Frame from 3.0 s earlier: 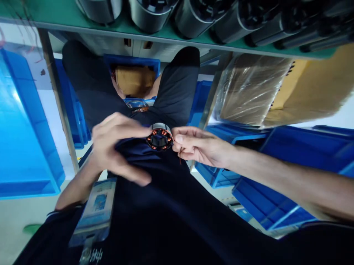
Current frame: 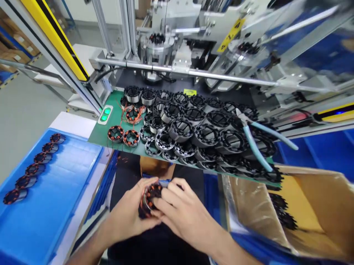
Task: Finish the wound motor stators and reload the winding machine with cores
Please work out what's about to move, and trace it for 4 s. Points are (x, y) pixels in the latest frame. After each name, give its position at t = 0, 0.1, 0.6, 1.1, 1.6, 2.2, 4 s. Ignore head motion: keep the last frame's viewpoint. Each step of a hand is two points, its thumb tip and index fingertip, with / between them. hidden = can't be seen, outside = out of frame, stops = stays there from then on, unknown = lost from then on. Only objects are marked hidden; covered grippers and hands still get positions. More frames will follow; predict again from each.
copper-wound stator: (152, 200) (151, 195) (148, 196) (150, 190) (150, 186) (157, 190) (157, 200)
left hand: (157, 218)/(157, 181) (163, 207)/(158, 181) (168, 230)/(155, 177) unknown
right hand: (153, 203)/(157, 208) (150, 210)/(154, 206) (165, 209)/(159, 194) (188, 243)/(184, 246) (186, 215)/(182, 206) (167, 222)/(171, 219) (183, 225)/(172, 220)

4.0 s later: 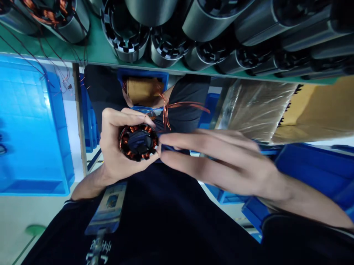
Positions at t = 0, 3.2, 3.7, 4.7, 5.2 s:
copper-wound stator: (138, 142) (152, 162) outside outside outside
left hand: (167, 152)/(144, 124) (168, 171)/(164, 155) (27, 114)/outside outside unknown
right hand: (185, 162)/(168, 159) (184, 163)/(193, 172) (181, 139)/(173, 149) outside unknown

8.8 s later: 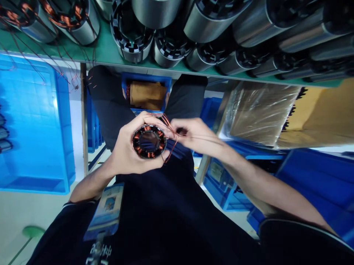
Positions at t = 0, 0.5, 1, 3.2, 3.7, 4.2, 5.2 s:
copper-wound stator: (149, 141) (162, 163) (149, 137) (171, 136) (165, 153) (169, 156) (130, 129)
left hand: (172, 158)/(168, 134) (171, 183)/(180, 125) (178, 150)/(160, 113) unknown
right hand: (161, 137)/(169, 139) (175, 161)/(185, 151) (186, 165)/(181, 160) (178, 146)/(189, 151) (184, 158)/(203, 158) (179, 164)/(192, 167) unknown

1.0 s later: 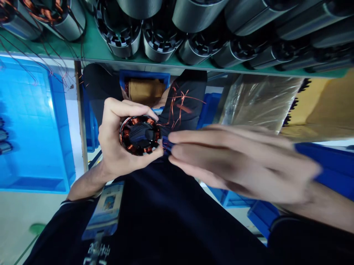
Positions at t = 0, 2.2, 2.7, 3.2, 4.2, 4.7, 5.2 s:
copper-wound stator: (140, 135) (165, 133) (159, 151) (164, 154) (124, 128) (115, 110) (138, 113)
right hand: (180, 163)/(172, 158) (171, 144)/(184, 148) (178, 156)/(197, 155) (173, 162)/(187, 165) unknown

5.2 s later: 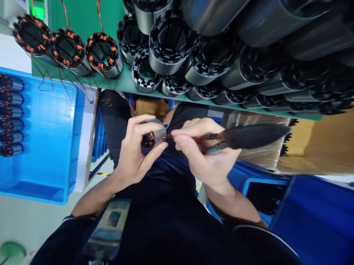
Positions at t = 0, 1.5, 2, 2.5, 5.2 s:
copper-wound stator: (155, 135) hidden hidden (138, 131) (146, 141)
cutting pliers with light blue handles: (227, 140) (170, 149) (156, 135) (151, 127) (172, 153)
right hand: (170, 132)/(169, 137) (170, 155)/(157, 146) (150, 135)/(152, 142) (143, 131)/(145, 131) (172, 152)/(154, 137)

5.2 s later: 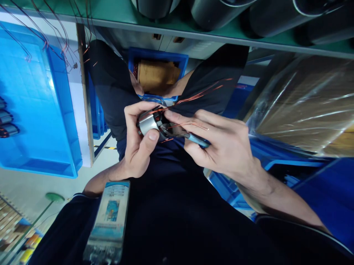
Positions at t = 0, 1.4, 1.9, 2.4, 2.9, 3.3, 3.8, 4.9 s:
copper-wound stator: hidden hidden outside outside outside outside outside (136, 147)
copper-wound stator: (152, 123) (145, 117) (116, 139) (23, 155) (21, 147) (13, 146) stops
cutting pliers with light blue handles: (188, 135) (173, 125) (155, 140) (153, 125) (145, 132) (139, 137) (158, 138) (225, 128)
left hand: (157, 142)/(152, 108) (151, 129)/(140, 108) (134, 157)/(101, 127) (33, 152)/(17, 149) (29, 144)/(7, 146) (16, 128)/outside outside (152, 167)/(150, 136)
right hand: (187, 133)/(162, 115) (147, 140)/(153, 127) (139, 145)/(133, 144) (141, 135)/(141, 128) unknown

